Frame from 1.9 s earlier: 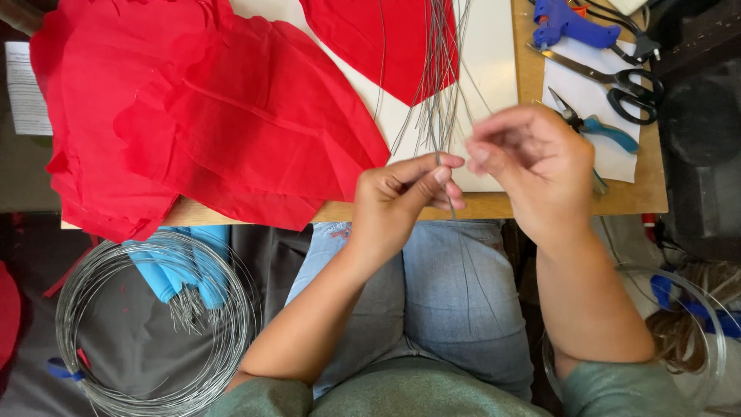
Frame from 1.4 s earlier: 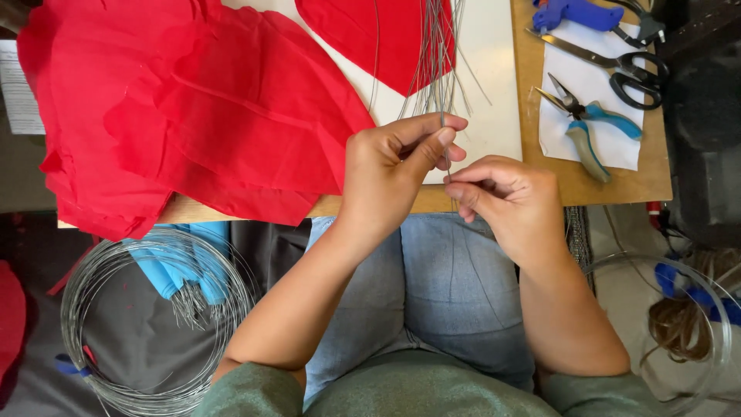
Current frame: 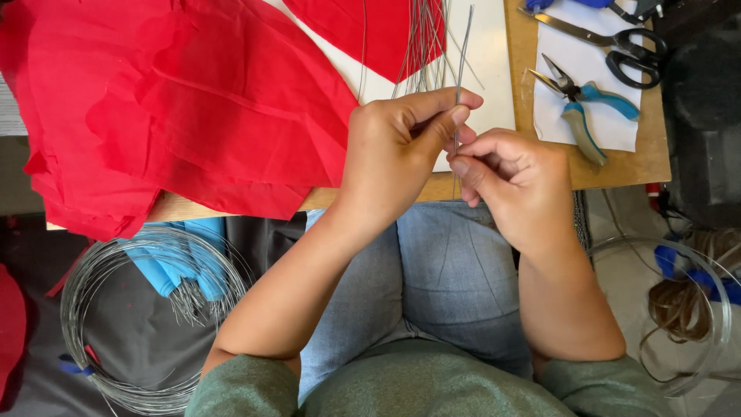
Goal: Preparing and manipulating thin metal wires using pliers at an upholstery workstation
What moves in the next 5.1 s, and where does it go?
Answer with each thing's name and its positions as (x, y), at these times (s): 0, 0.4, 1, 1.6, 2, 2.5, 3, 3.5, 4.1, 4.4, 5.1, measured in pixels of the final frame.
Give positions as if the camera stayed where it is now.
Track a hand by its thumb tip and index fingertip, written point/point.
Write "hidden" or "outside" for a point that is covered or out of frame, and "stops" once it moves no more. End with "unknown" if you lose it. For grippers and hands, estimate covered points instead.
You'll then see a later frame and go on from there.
blue-handled needle-nose pliers: (578, 97) (578, 97) (578, 97) (578, 97) (578, 97) (578, 97) (578, 97) (587, 96) (488, 247) (493, 244) (495, 264)
thin metal wire lengths: (456, 133) (465, 162) (459, 162) (463, 166) (460, 180) (431, 174) (372, 140) (352, 116) (334, 131) (334, 223) (391, 276)
left hand: (462, 109)/(476, 103) (455, 196)/(460, 182) (462, 197)/(469, 189) (453, 179)/(454, 160) (470, 231)/(469, 223) (441, 180)/(441, 174) (423, 170)/(427, 166) (424, 150)/(424, 147) (415, 159)/(410, 157) (432, 214)/(441, 211) (458, 254)/(454, 240)
right hand: (454, 158)/(456, 167) (460, 151)/(463, 150) (452, 147)/(455, 146) (462, 197)/(459, 194) (456, 182)/(457, 180) (468, 231)/(469, 216) (495, 194)/(478, 195) (568, 109)/(595, 113) (514, 277)/(468, 265) (526, 274)/(473, 253) (530, 298)/(486, 300)

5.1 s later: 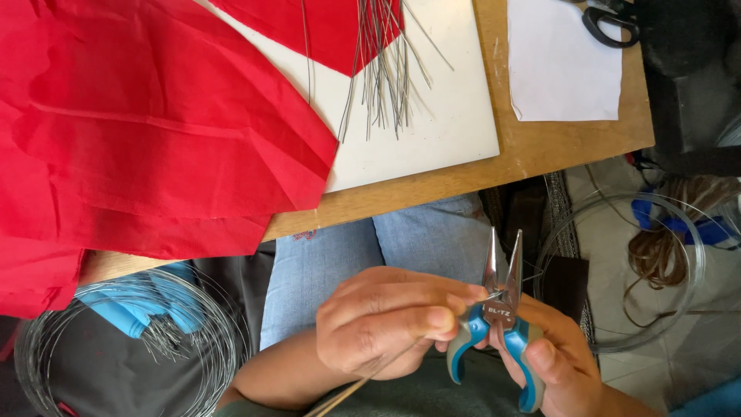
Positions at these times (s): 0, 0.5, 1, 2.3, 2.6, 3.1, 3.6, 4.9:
blue-handled needle-nose pliers: (498, 319) (509, 326) (511, 335) (459, 231) (472, 229) (495, 254) (491, 247) (529, 285)
thin metal wire lengths: (376, 373) (421, 386) (440, 394) (402, 229) (371, 222) (359, 276) (347, 269) (414, 353)
left hand: (454, 327)/(448, 315) (465, 356)/(458, 342) (458, 366)/(470, 359) (419, 226)/(415, 222) (422, 213)/(428, 214) (437, 245)/(438, 245) (420, 257)/(412, 249) (451, 327)/(473, 316)
right hand: (538, 339)/(487, 336) (548, 347)/(489, 337) (545, 357)/(485, 340) (424, 242)/(422, 231) (432, 245)/(441, 241) (458, 262)/(485, 271) (452, 273)/(457, 259) (494, 310)/(496, 318)

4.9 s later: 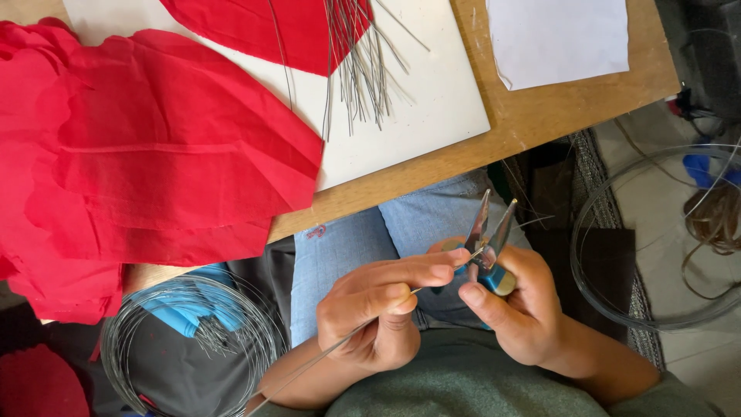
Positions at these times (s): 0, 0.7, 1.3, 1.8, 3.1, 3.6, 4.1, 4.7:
blue-handled needle-nose pliers: (482, 261) (483, 253) (470, 227) (477, 198) (536, 218) (527, 29) (532, 45) (532, 45)
thin metal wire lengths: (353, 334) (379, 338) (325, 249) (319, 217) (339, 210) (323, 194) (326, 216) (317, 208)
long wire strand from coil: hidden hidden hidden hidden hidden hidden (428, 224) (412, 230)
left hand: (398, 308)/(404, 295) (409, 317)/(415, 300) (400, 235)/(399, 237) (392, 201)/(396, 219) (349, 211)/(365, 205) (332, 195)/(354, 186) (334, 209)/(368, 224) (318, 209)/(340, 187)
right hand: (466, 289)/(477, 297) (450, 276)/(446, 262) (427, 252)/(434, 237) (438, 217)/(446, 215) (528, 233)/(532, 203) (502, 42)/(547, 16) (401, 231)/(388, 234) (383, 240)/(373, 238)

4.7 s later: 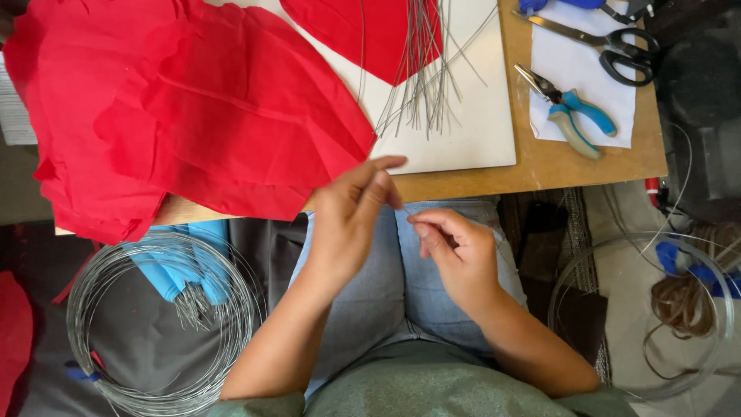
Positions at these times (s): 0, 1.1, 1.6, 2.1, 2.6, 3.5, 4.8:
thin metal wire lengths: (382, 174) (399, 77) (406, 104) (377, 71) (359, 62) (416, 45) (432, 74)
long wire strand from coil: (446, 220) (485, 226) (488, 231) (497, 231) (501, 226) (559, 173) (541, 192)
left hand: (385, 174)/(405, 162) (408, 78)/(419, 71) (419, 120)/(429, 107) (382, 68)/(399, 68) (378, 53)/(389, 34) (426, 51)/(430, 36) (443, 73)/(445, 74)
right hand: (418, 223)/(409, 220) (463, 256)/(457, 259) (474, 254)/(465, 259) (477, 267)/(470, 274) (477, 265)/(470, 268) (559, 225)/(548, 225) (518, 218)/(509, 213)

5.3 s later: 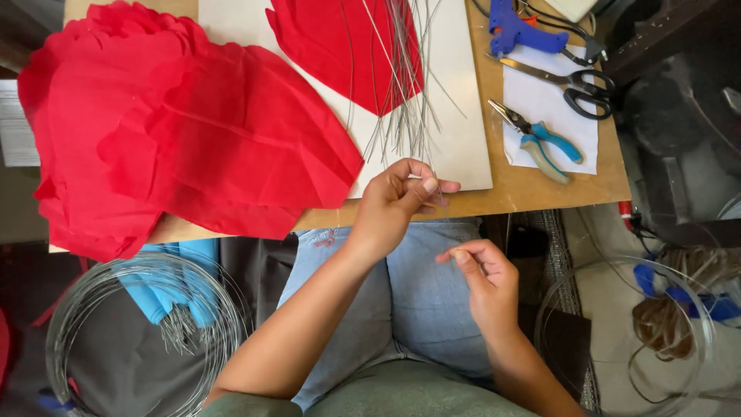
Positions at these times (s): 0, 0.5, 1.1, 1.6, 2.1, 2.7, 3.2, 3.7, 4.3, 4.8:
thin metal wire lengths: (425, 171) (389, 150) (441, 181) (453, 166) (450, 167) (434, 157) (439, 166) (440, 163) (455, 177) (448, 187)
long wire strand from coil: (507, 237) (501, 240) (489, 152) (448, 124) (448, 132) (452, 233) (454, 252) (453, 256) (456, 268) (461, 275)
left hand: (434, 180)/(434, 181) (391, 152)/(404, 138) (442, 174)/(459, 166) (453, 170)/(474, 162) (453, 170)/(473, 171) (445, 152)/(456, 145) (446, 155)/(456, 151) (449, 154)/(462, 151) (437, 212)/(438, 198) (451, 230)/(450, 220)
right hand: (457, 249)/(450, 252) (434, 287)/(433, 296) (514, 117)/(514, 94) (459, 107)/(441, 95) (452, 105)/(444, 105) (469, 186)/(464, 187) (441, 195)/(441, 193) (436, 199)/(439, 194) (447, 189)/(453, 190) (441, 183)/(447, 188)

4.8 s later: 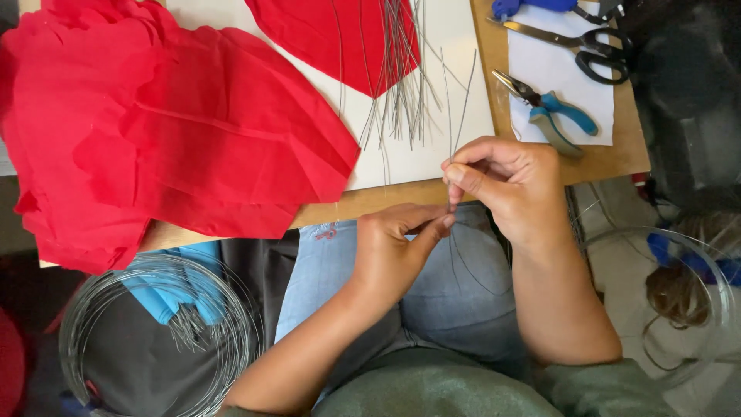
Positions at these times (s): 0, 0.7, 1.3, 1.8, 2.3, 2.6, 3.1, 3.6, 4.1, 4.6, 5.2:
blue-handled needle-nose pliers: (542, 105) (542, 105) (542, 105) (542, 105) (542, 105) (542, 105) (540, 105) (575, 172) (470, 285) (482, 279) (480, 279)
thin metal wire lengths: (450, 174) (431, 181) (447, 195) (411, 185) (349, 247) (338, 287) (324, 283) (306, 271) (334, 278) (349, 286) (344, 279)
long wire strand from coil: (469, 269) (470, 269) (481, 271) (470, 230) (459, 253) (450, 266) (487, 236) (458, 243) hidden hidden hidden
left hand: (455, 219)/(454, 208) (436, 179)/(434, 175) (465, 235)/(465, 228) (435, 197)/(434, 199) (450, 305)/(439, 302) (436, 272)/(441, 278) (422, 244)/(428, 248) (404, 243)/(417, 246) (432, 282)/(435, 270) (461, 262)/(459, 255) (461, 274)/(457, 255)
right hand: (443, 170)/(450, 175) (439, 220)/(440, 220) (442, 199)/(443, 193) (448, 231)/(453, 225) (452, 250)/(455, 253) (451, 263)/(448, 264) (532, 127)/(567, 108) (591, 186)/(565, 197) (493, 307)/(471, 309) (509, 304)/(488, 327) (508, 300)/(491, 339)

